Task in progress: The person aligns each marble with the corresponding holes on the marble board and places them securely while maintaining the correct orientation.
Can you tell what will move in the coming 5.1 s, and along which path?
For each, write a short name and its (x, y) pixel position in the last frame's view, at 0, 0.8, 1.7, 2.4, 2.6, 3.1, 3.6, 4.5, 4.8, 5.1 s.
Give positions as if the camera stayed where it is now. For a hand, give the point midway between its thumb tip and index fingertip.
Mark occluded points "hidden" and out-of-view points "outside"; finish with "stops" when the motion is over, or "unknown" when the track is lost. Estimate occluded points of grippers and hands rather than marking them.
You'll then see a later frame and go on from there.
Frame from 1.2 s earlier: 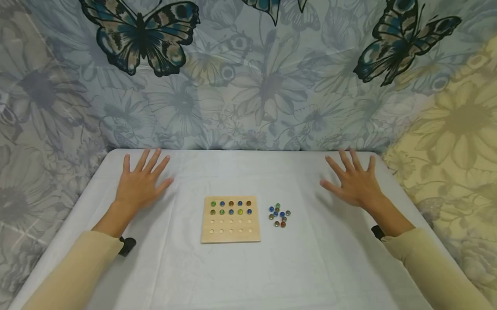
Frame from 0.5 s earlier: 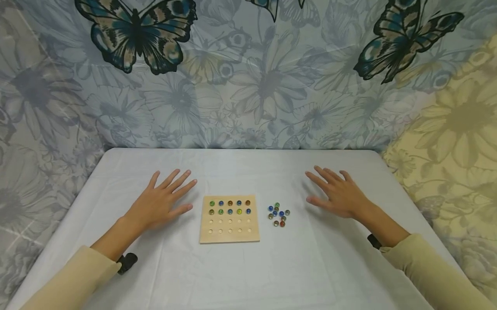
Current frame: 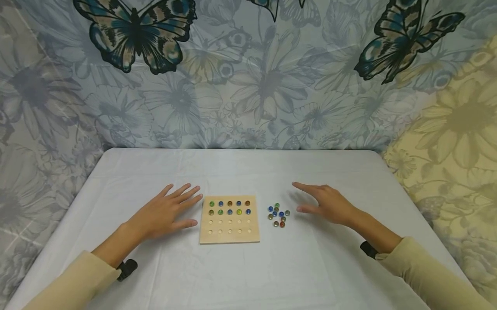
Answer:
clear greenish marble: (287, 213) (287, 213) (287, 213) (286, 213) (286, 212) (276, 211) (257, 212) (248, 219) stops
left hand: (205, 209) (210, 219) (212, 223) (212, 223) unknown
right hand: (302, 198) (294, 206) (292, 211) (290, 210) (289, 211) (282, 208) (262, 210) (252, 221) (254, 216) (265, 204)

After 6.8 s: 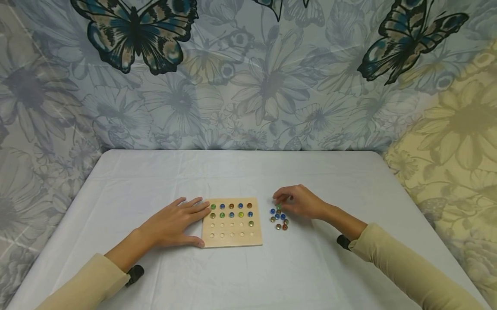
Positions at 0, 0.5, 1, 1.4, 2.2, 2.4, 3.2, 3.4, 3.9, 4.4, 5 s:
green marble: (279, 207) (270, 209) (261, 217) (255, 227) (253, 233) stops
smoky clear marble: (278, 212) (278, 212) (278, 212) (278, 212) (278, 212) (278, 212) (278, 212) (278, 211) (278, 211) (276, 209) (260, 213)
right hand: (284, 204) (275, 207) (266, 216) (260, 225) (258, 229) (264, 219) (283, 207) (283, 208) (282, 210) (281, 208) (265, 213)

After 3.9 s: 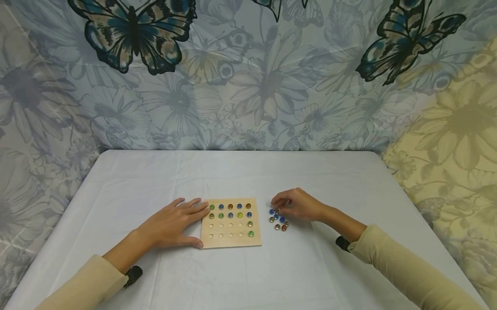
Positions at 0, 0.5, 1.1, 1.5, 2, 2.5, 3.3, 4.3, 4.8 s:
smoky clear marble: (277, 211) (275, 209) (259, 214) (248, 218) (240, 223) stops
right hand: (282, 211) (280, 208) (264, 213) (253, 218) (245, 222) (247, 218) (280, 211) (292, 222) (291, 220)

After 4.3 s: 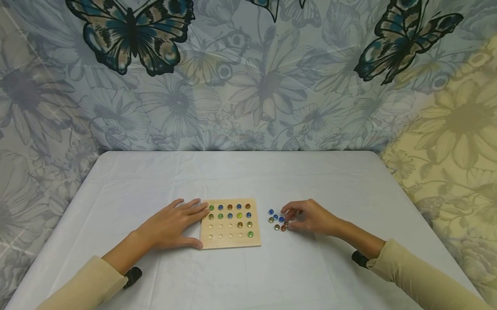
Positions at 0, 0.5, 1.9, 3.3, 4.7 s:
pale amber marble: (286, 223) (285, 222) (252, 222) (240, 235) (240, 235)
right hand: (291, 222) (290, 221) (256, 222) (250, 223) (283, 217)

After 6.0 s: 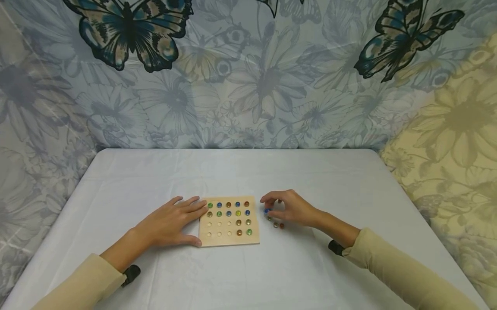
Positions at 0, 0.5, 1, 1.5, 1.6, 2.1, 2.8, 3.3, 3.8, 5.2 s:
dark blue marble: (266, 212) (251, 211) (236, 216) (231, 221) stops
reddish brown marble: (282, 226) (282, 226) (282, 226) (282, 226) (282, 226) (282, 226) (282, 226) (282, 226) (282, 226) (271, 220)
right hand: (271, 210) (255, 210) (240, 216) (234, 221) (233, 222) (232, 221) (258, 211) (279, 216) (286, 224) (276, 220)

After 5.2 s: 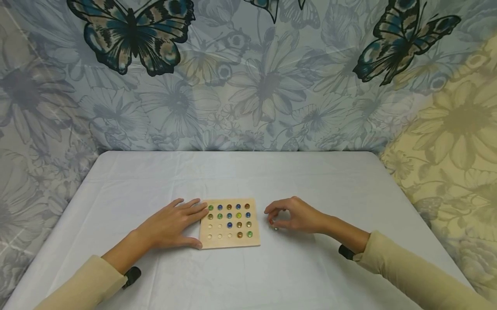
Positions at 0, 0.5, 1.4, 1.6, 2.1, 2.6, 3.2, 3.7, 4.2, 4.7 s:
reddish brown marble: (271, 222) (255, 225) (230, 233) stops
right hand: (276, 222) (260, 224) (233, 233) (233, 234) (236, 227) (261, 212) (278, 212) (277, 208) stops

